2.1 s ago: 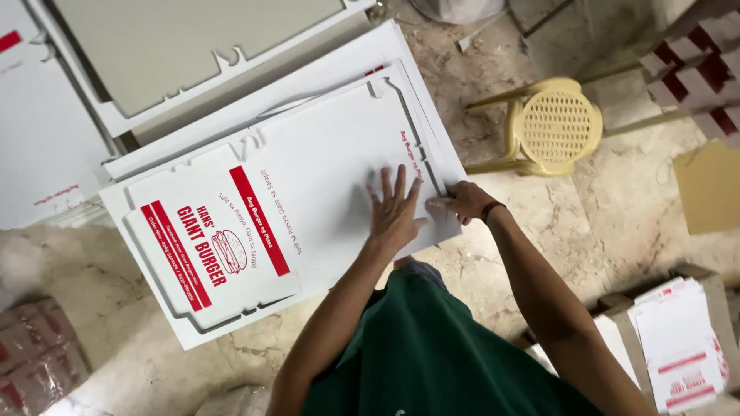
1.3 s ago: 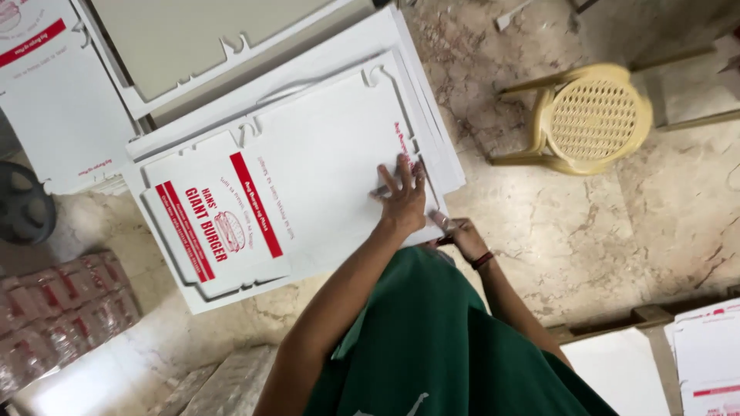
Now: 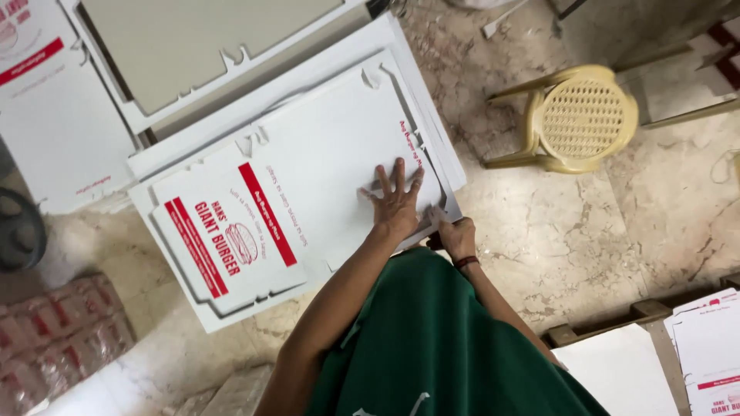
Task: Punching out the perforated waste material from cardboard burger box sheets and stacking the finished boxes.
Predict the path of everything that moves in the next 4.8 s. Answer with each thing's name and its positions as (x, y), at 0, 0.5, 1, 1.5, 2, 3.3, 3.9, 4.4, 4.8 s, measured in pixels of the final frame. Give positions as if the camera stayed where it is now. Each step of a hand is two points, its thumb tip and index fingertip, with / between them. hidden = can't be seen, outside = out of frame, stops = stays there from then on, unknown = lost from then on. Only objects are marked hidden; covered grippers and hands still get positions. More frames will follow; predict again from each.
left hand: (410, 216)/(420, 170) (403, 201)/(413, 167) (319, 264)/(324, 215) (309, 264)/(324, 218) (302, 255)/(329, 227) (284, 260)/(309, 237) (194, 295)/(199, 290) (199, 291)/(203, 290) (192, 296)/(191, 297)
right hand: (431, 210)/(427, 235) (435, 216)/(431, 232) (347, 262)/(342, 262) (322, 261)/(328, 290) (322, 266)/(318, 284) (319, 268)/(323, 279) (440, 187)/(459, 187) (448, 186)/(460, 178) (446, 181)/(457, 185)

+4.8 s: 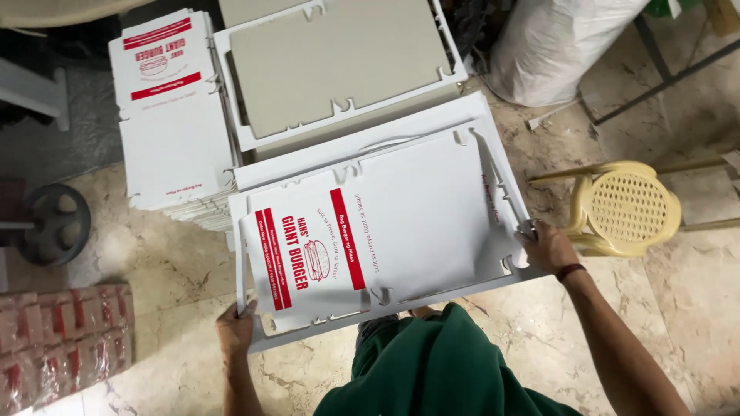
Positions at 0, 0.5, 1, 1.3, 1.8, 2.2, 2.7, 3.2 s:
white cardboard waste frame: (379, 231) (358, 173) (320, 100) (317, 116) (328, 82) outside (332, 50) (332, 59)
left hand: (253, 303)/(250, 305) (169, 215)/(160, 209) (100, 144)/(86, 134) (96, 154)/(89, 152) (143, 117)/(132, 112) (158, 54)/(154, 56) (240, 120)/(230, 132) (238, 117)/(225, 109)
right hand: (518, 232)/(528, 238) (531, 100)/(533, 110) (539, 8)/(547, 36) outside/(573, 7) outside outside (453, 49)/(463, 45) (460, 60)/(470, 58)

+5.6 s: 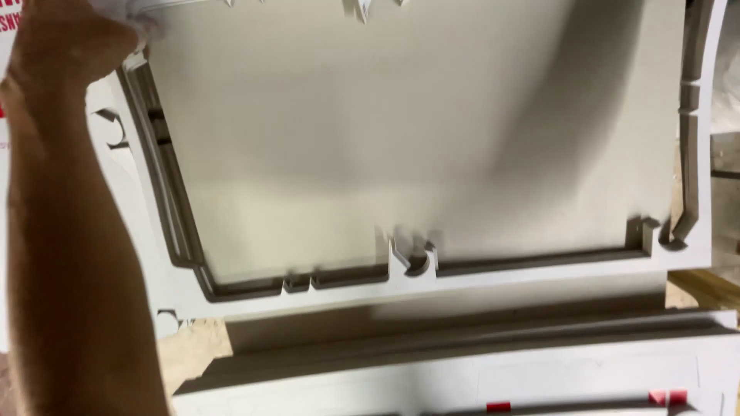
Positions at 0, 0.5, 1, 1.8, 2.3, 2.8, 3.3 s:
white cardboard waste frame: (410, 133) (394, 145) (378, 157) (441, 142) (405, 164) stops
die-cut burger box blanks: (555, 411) (555, 411) (555, 411) (555, 411) outside outside outside

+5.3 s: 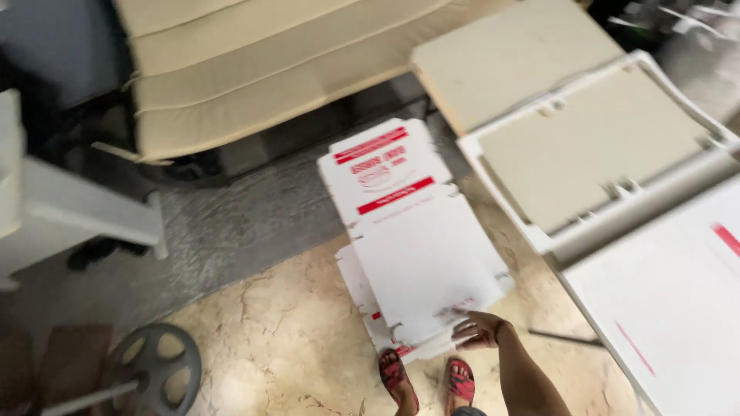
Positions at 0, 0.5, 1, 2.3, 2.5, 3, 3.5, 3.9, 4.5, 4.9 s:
perforated burger box sheets: (671, 300) (671, 300) (671, 300) (694, 274) (694, 272) (712, 275) (713, 281) (706, 284) (703, 279) (683, 277)

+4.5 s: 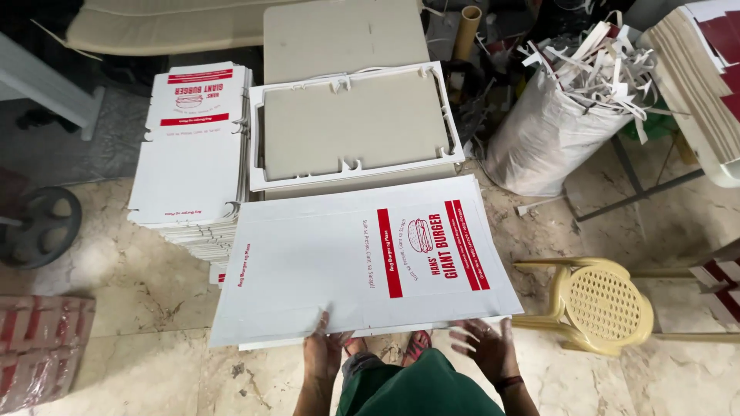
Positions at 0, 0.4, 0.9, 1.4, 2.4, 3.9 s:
perforated burger box sheets: (364, 260) (363, 258) (358, 274) (356, 282) (351, 277) (351, 277)
left hand: (327, 315)/(330, 306) (300, 326)/(306, 316) (235, 349)/(204, 339) (319, 312)/(309, 301) (445, 269)/(431, 232) (425, 264)/(446, 230)
right hand: (509, 316)/(467, 316) (479, 295)/(477, 291) (482, 323)/(482, 317) (492, 335)/(485, 325) (495, 326)/(489, 329) (470, 204)/(474, 200)

